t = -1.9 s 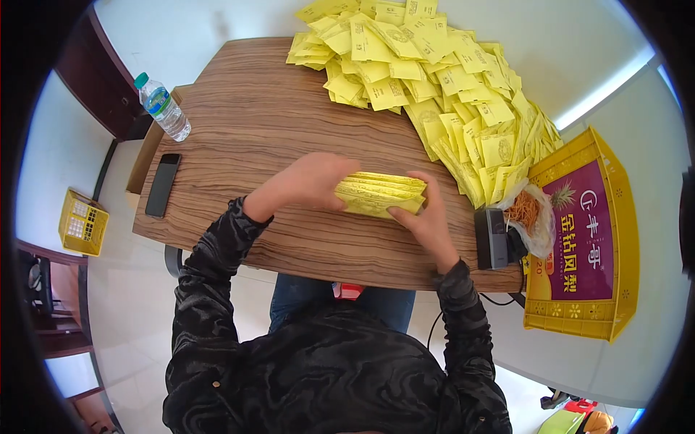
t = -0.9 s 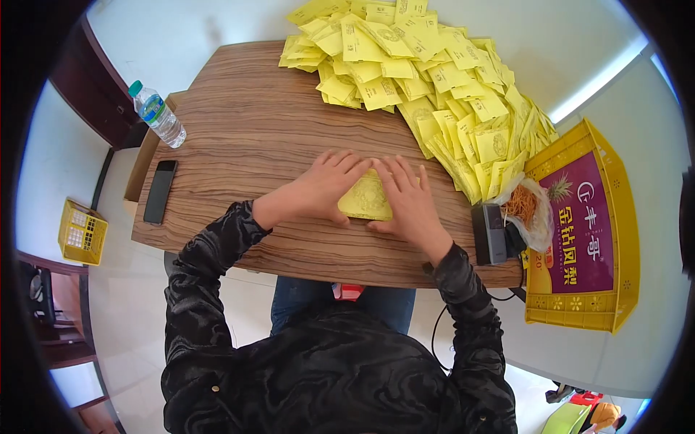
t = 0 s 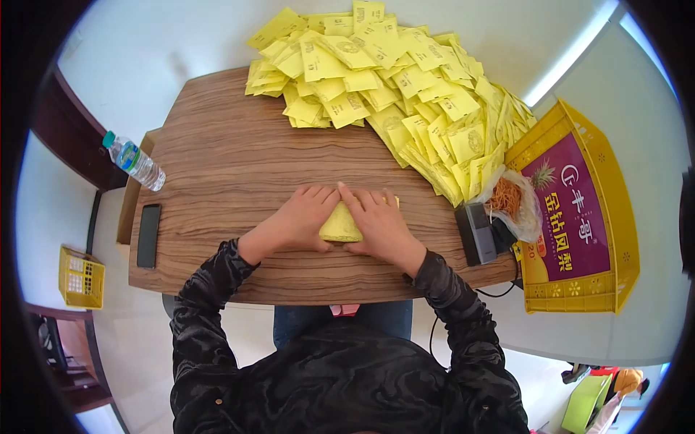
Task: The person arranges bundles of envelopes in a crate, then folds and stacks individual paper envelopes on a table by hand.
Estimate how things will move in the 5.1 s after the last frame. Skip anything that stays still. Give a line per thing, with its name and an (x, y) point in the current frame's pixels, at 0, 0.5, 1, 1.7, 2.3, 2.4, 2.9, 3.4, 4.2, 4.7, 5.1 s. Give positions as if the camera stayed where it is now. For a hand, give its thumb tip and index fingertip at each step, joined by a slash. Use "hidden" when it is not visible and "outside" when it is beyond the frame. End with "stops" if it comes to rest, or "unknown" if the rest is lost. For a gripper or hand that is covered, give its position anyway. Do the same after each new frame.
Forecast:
stack of yellow envelopes: (345, 220) (352, 218) (356, 221) (351, 234) (356, 222) (358, 222) (354, 219) (351, 216) (352, 188) (346, 189) (349, 192)
left hand: (332, 240)/(342, 196) (334, 237)/(346, 194) (329, 241)/(343, 198) (345, 240)/(349, 208) (339, 231)/(345, 205) (342, 231)/(348, 205) (347, 233)/(355, 205) (344, 231)/(353, 204) (358, 194)/(358, 182) (345, 198)/(355, 184) (343, 198)/(353, 189)
right hand: (347, 249)/(352, 188) (338, 245)/(353, 188) (365, 231)/(379, 185) (363, 243)/(366, 206) (385, 238)/(392, 199) (385, 238)/(391, 203) (380, 239)/(388, 201) (380, 235)/(388, 196) (363, 224)/(369, 194) (354, 230)/(367, 194) (425, 223)/(427, 204)

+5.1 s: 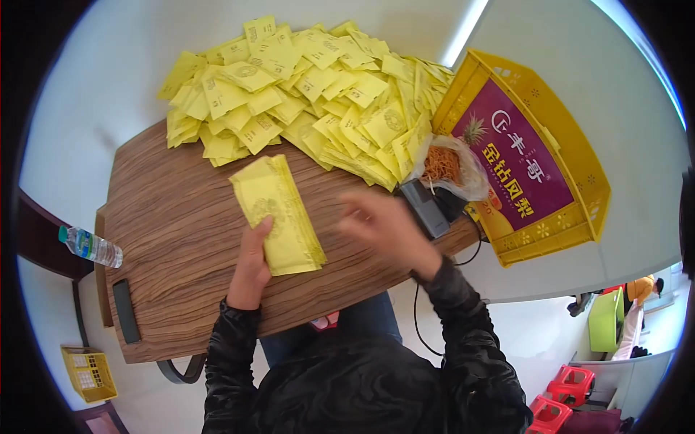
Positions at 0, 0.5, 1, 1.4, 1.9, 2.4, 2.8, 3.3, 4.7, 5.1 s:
stack of yellow envelopes: (277, 215) (277, 216) (277, 217) (281, 221) (289, 231) (285, 231) (294, 242) (269, 229) (266, 226) (261, 221)
rubber band: hidden hidden (458, 149) hidden hidden hidden hidden hidden (265, 228) (264, 226)
right hand: (352, 222)/(350, 202) (447, 159)/(446, 155) (465, 153)/(464, 148) (321, 192)/(319, 191) (303, 228)/(298, 217) (300, 221)/(295, 211) (312, 208)/(306, 204) (331, 186)/(313, 163) (286, 251)/(277, 243) (289, 222)/(283, 194)

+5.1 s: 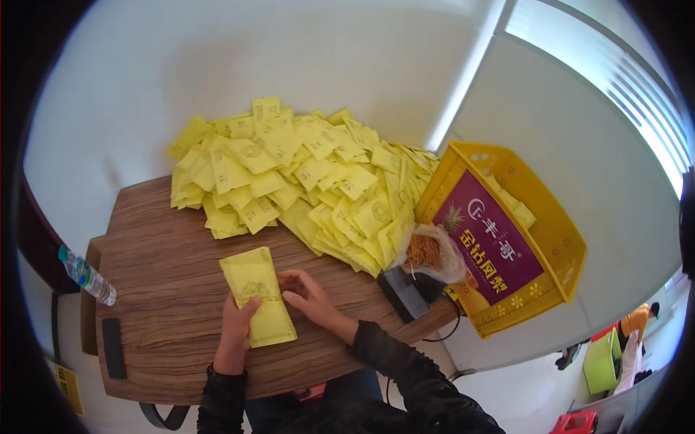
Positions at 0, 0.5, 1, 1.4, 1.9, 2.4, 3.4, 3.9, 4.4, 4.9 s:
stack of yellow envelopes: (258, 296) (260, 293) (277, 280) (281, 282) (276, 285) (285, 315) (278, 329) (275, 331) (275, 330) (274, 336)
rubber band: (261, 301) (266, 302) (280, 288) (282, 292) (279, 296) (280, 316) (275, 331) (275, 336) stops
left hand: (259, 303)/(256, 288) (266, 306)/(235, 276) (268, 301)/(245, 267) (265, 300)/(255, 273) (271, 298)/(265, 282) (277, 322)/(272, 298) (279, 349)/(264, 311) (272, 350)/(260, 311) (270, 352)/(258, 308) (262, 353)/(250, 309)
right hand: (284, 300)/(279, 275) (272, 322)/(272, 283) (283, 307)/(285, 273) (283, 311)/(285, 276) (281, 312)/(283, 275) (311, 291)/(314, 267) (287, 350)/(277, 302) (280, 355)/(262, 306) (286, 351)/(266, 303) (286, 350)/(277, 319)

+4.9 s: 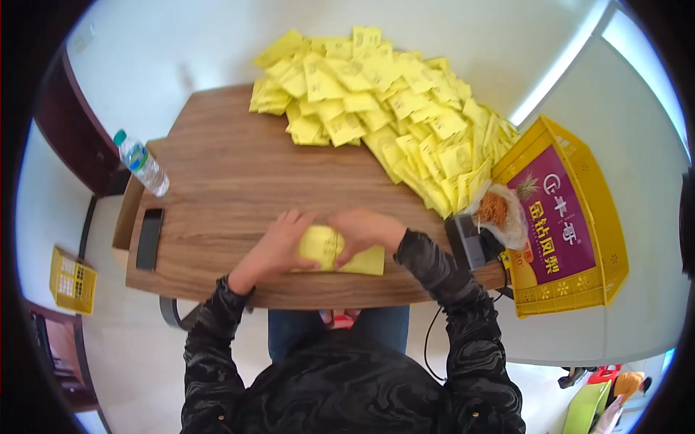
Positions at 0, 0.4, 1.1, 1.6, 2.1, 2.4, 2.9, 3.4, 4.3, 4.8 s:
stack of yellow envelopes: (331, 250) (357, 221) (513, 139) (607, 245) (589, 245) hidden hidden hidden hidden hidden
yellow paper envelope: hidden hidden hidden hidden hidden hidden hidden hidden (364, 192) (372, 180)
bunch of loose yellow envelopes: hidden hidden hidden hidden hidden hidden hidden hidden (231, 176) (251, 167)
left hand: (316, 262)/(317, 214) (312, 216)/(300, 179) (310, 215)/(307, 193) (313, 218)/(312, 200) (315, 219)/(318, 204) (318, 222)/(320, 206) (338, 221)/(337, 203) (333, 219)/(330, 196) (276, 184)/(255, 170) (287, 184)/(268, 157)
right hand: (341, 264)/(341, 232) (372, 239)/(379, 207) (521, 156)/(532, 137) (611, 233)/(612, 241) (599, 250)/(602, 259) (624, 225)/(625, 225) (390, 163)/(383, 140) (348, 155)/(354, 133) (334, 194)/(337, 168) (352, 186)/(356, 160)

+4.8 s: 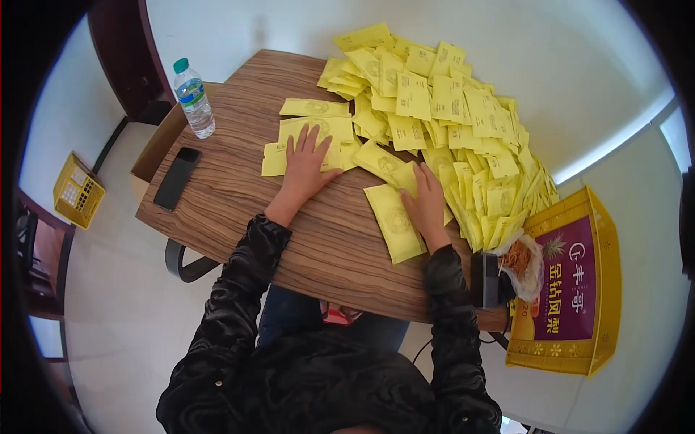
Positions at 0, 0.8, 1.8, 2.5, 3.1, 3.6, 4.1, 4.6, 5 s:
yellow paper envelope: (394, 222) (373, 265) (367, 290) (361, 260) (358, 261) (360, 290) (357, 256) (353, 258) (360, 269)
left hand: (340, 170)/(330, 137) (361, 306)/(367, 251) (338, 303)/(348, 278) (359, 280)/(368, 240) (352, 303)/(350, 245) (332, 300)/(340, 270) (334, 233)/(329, 218) (344, 306)/(350, 250) (350, 314)/(361, 259)
right hand: (402, 194)/(414, 169) (358, 286)/(371, 248) (387, 316)/(394, 290) (369, 279)/(384, 244) (358, 308)/(390, 258) (382, 317)/(389, 290) (394, 258)/(403, 234) (337, 282)/(354, 237) (413, 230)/(434, 206)

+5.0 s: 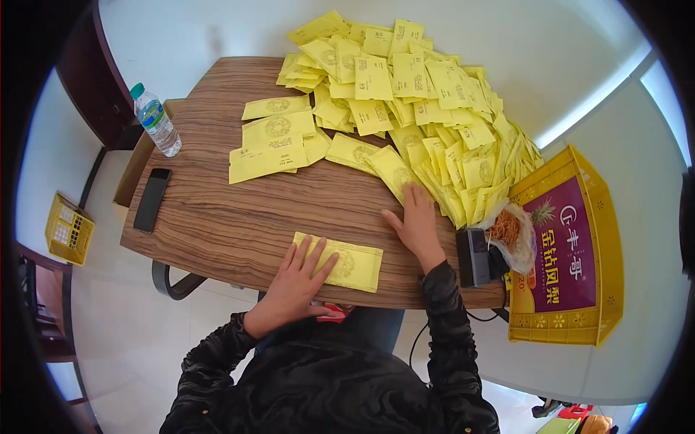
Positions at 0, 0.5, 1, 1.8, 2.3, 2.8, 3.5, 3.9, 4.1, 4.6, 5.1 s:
yellow paper envelope: (337, 263) (339, 267) (339, 267) (324, 267) (331, 264) (340, 279) (340, 280) (340, 280) (340, 280) (340, 283) (343, 208)
yellow paper envelope: (400, 179) (374, 224) (346, 204) (342, 202) (334, 210) (333, 205) (339, 195) (343, 197) (336, 197) (331, 197) (350, 192)
left hand: (334, 310)/(335, 253) (343, 299)/(345, 244) (345, 231)/(337, 180) (343, 216)/(339, 181) (339, 234)/(338, 200) (323, 313)/(316, 259) (335, 228)/(328, 180) (334, 231)/(328, 184) (331, 226)/(323, 180) (320, 312)/(327, 271) (322, 233)/(329, 198)
right hand: (388, 215)/(407, 187) (383, 262)/(387, 236) (346, 212)/(357, 180) (321, 284)/(327, 239) (327, 288)/(333, 242) (350, 309)/(360, 264) (336, 212)/(343, 176) (347, 221)/(363, 179) (341, 217)/(358, 173) (355, 312)/(350, 270) (367, 222)/(356, 195)

